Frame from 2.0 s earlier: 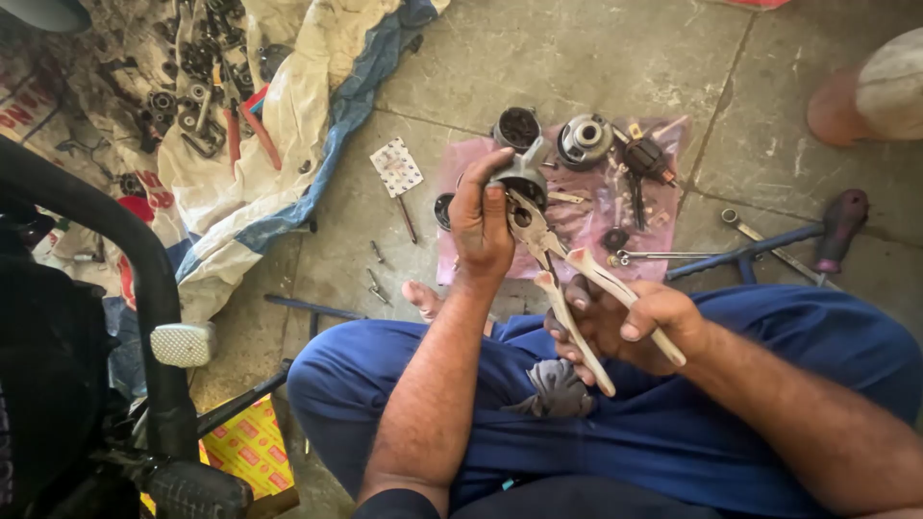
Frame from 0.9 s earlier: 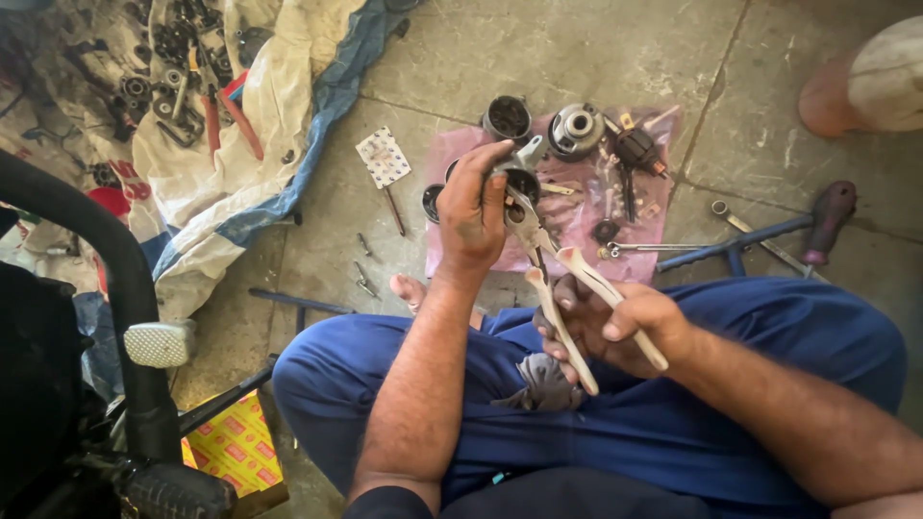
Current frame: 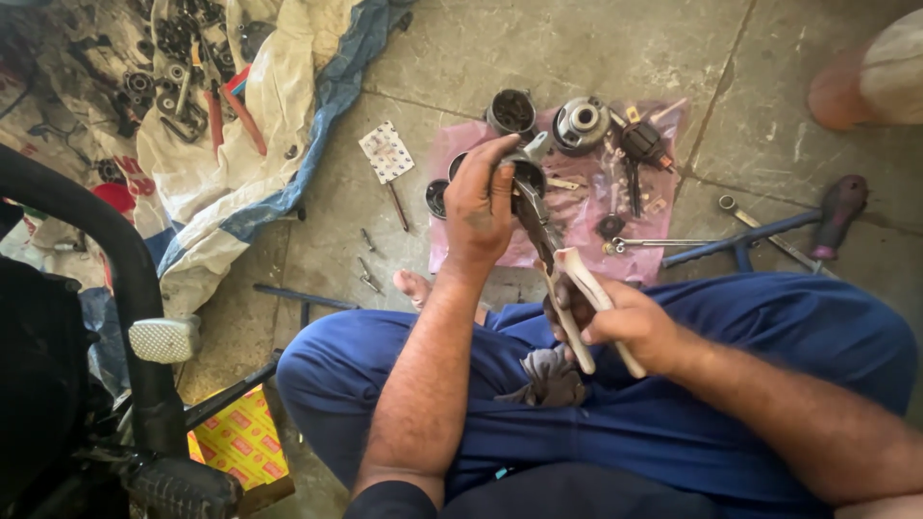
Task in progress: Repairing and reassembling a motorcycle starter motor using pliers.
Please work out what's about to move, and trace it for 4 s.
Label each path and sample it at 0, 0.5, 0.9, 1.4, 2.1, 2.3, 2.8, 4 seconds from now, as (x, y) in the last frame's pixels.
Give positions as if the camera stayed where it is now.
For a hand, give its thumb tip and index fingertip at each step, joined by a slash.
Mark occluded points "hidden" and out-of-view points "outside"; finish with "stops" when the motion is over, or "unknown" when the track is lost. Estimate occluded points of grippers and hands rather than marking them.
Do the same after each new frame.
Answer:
pliers with pale pink handles: (557, 262) (557, 263) (554, 261) (555, 263) (562, 265) (558, 264) (574, 254) (670, 202)
silver starter motor end cap: (521, 173) (519, 175) (524, 176) (523, 178) (526, 178) (523, 179) (451, 157) (501, 172)
left hand: (508, 161)/(510, 140) (502, 161)/(506, 140) (503, 166)/(511, 141) (507, 165)/(511, 145) (511, 161)/(516, 144) (514, 162)/(517, 144) (421, 139)/(439, 119) (476, 154)/(496, 138)
right hand: (593, 338)/(555, 306) (609, 326)/(561, 299) (613, 330)/(557, 297) (593, 340)/(551, 302) (617, 333)/(575, 308) (596, 336)/(555, 303) (629, 339)/(587, 301) (732, 262)/(716, 236)

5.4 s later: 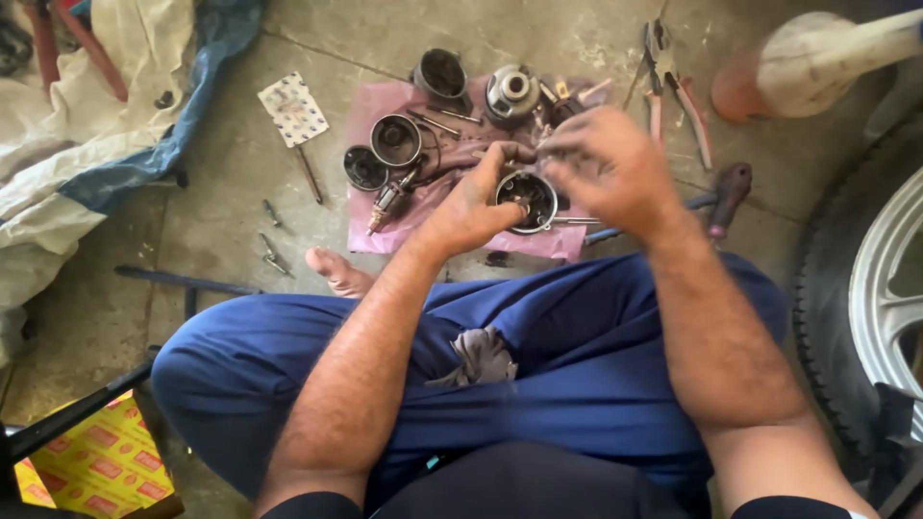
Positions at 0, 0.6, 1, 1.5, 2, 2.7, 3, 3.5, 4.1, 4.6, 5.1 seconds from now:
silver starter motor end cap: (525, 200) (524, 205) (523, 196) (525, 193) (526, 194) (500, 160) (498, 147) (504, 146) (506, 162) (494, 150) (474, 150)
left hand: (521, 210)/(529, 156) (526, 207)/(531, 158) (523, 207)/(521, 152) (539, 234)/(532, 155) (536, 233)/(528, 151) (487, 150)/(478, 98) (496, 179)/(488, 102) (493, 167)/(505, 109) (486, 152)/(507, 143) (475, 149)/(495, 123) (446, 162)/(478, 105)
right hand: (553, 160)/(551, 136) (532, 194)/(531, 178) (530, 190)/(531, 172) (528, 188)/(533, 175) (532, 187)/(526, 161) (537, 160)/(533, 157) (530, 167)/(530, 157) (524, 191)/(517, 175) (521, 193)/(529, 173) (551, 161)/(548, 151) (556, 159)/(550, 157)

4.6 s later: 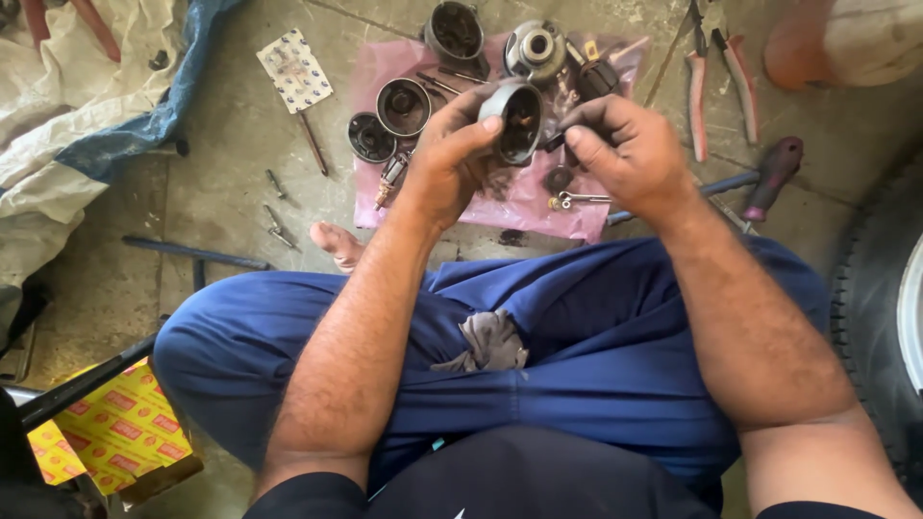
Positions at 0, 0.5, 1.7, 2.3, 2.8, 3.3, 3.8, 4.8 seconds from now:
silver starter motor end cap: (512, 121) (492, 120) (528, 115) (470, 88) (470, 90) (517, 124) (532, 146) (534, 152)
left hand: (492, 119)/(514, 90) (461, 132)/(497, 69) (554, 164)/(538, 68) (466, 109)/(456, 39) (457, 107)/(454, 43) (470, 131)/(515, 74) (497, 153)/(545, 96) (492, 150)/(544, 108)
right hand: (573, 136)/(570, 124) (578, 133)/(572, 130) (573, 122)/(532, 119) (554, 132)/(527, 108) (539, 162)/(508, 139) (559, 125)/(547, 106) (557, 162)/(563, 125) (593, 131)/(584, 127)

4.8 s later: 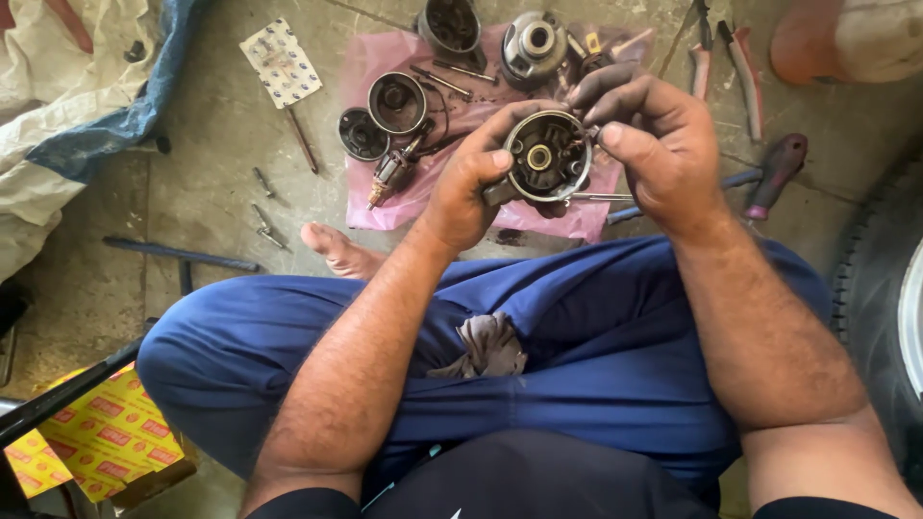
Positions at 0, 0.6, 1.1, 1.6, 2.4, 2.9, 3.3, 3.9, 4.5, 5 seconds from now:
silver starter motor end cap: (547, 156) (543, 157) (538, 148) (538, 145) (474, 121) (441, 154) (355, 220) (326, 245) (319, 208) (361, 171)
grey rag: (487, 346) (487, 346) (487, 346) (487, 346) (495, 364) (536, 370) (549, 415) stops
black phone with teal edge: hidden hidden hidden hidden outside outside outside (735, 250) outside outside
left hand: (503, 154)/(557, 108) (495, 158)/(558, 111) (490, 150)/(549, 102) (487, 151)/(547, 105) (441, 137)/(469, 91) (420, 173)/(419, 139) (318, 250)/(327, 191) (289, 275)/(343, 222) (283, 235)/(329, 191) (326, 191)/(369, 157)
right hand: (610, 135)/(600, 130) (671, 77)/(651, 69) (671, 51)/(661, 48) (645, 67)/(636, 62) (506, 372)/(496, 329) (568, 348)/(548, 306) (524, 417)/(525, 369) (470, 503)/(466, 461) outside (847, 130)/(866, 104)

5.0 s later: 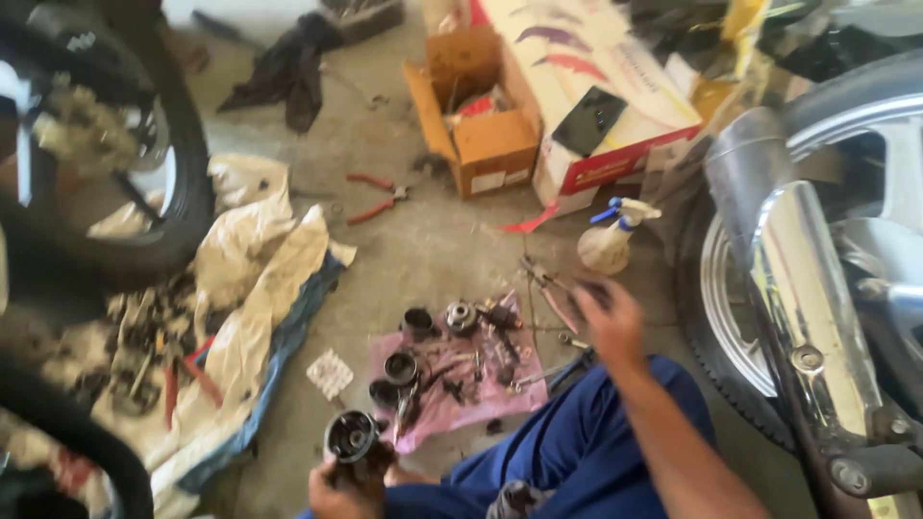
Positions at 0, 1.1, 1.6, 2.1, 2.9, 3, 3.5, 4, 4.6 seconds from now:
silver starter motor end cap: (352, 437) (355, 425) (369, 378) (395, 373) (395, 451) (405, 454) (414, 447) (412, 449) (402, 447)
left hand: (330, 459)/(355, 427) (340, 446)/(341, 399) (347, 403)/(361, 356) (376, 393)/(392, 358) (415, 478)/(390, 430) (424, 481)/(397, 435) (429, 478)/(404, 424) (423, 476)/(402, 427) (416, 467)/(394, 423)
right hand: (582, 293)/(585, 279) (573, 236)/(571, 234) unknown

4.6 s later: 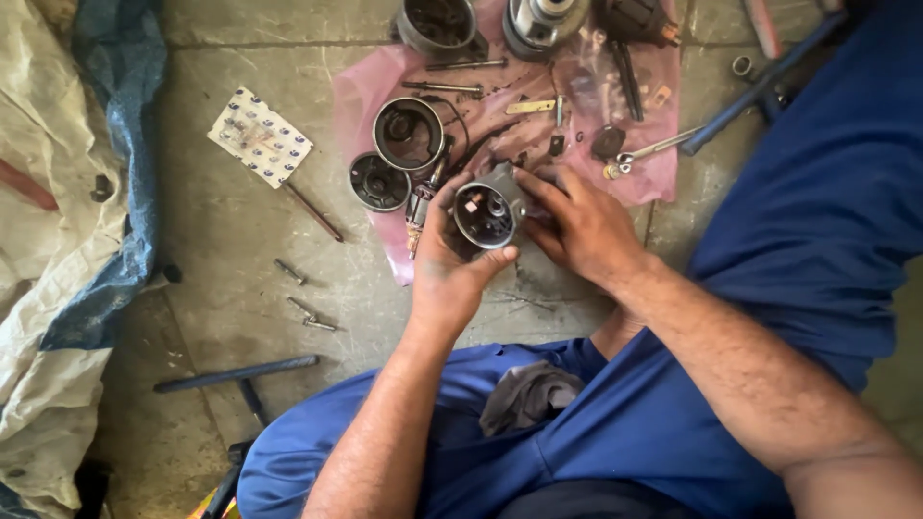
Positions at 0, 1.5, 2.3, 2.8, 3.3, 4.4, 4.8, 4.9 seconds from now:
silver starter motor end cap: (486, 213) (498, 215) (504, 228) (501, 223) (505, 223) (537, 268) (529, 271) (520, 267)
left hand: (518, 253)/(468, 176) (517, 251)/(464, 181) (516, 265)/(479, 186) (509, 260)/(475, 194) (517, 266)/(485, 190) (544, 321)/(527, 233) (549, 318)/(519, 237) (546, 312)/(510, 232)
right hand: (526, 229)/(519, 171) (535, 211)/(526, 190) (543, 232)/(538, 200) (528, 238)/(532, 201) (514, 235)/(511, 211) (560, 221)/(560, 214) (561, 221)/(553, 199) (584, 195)/(581, 177)

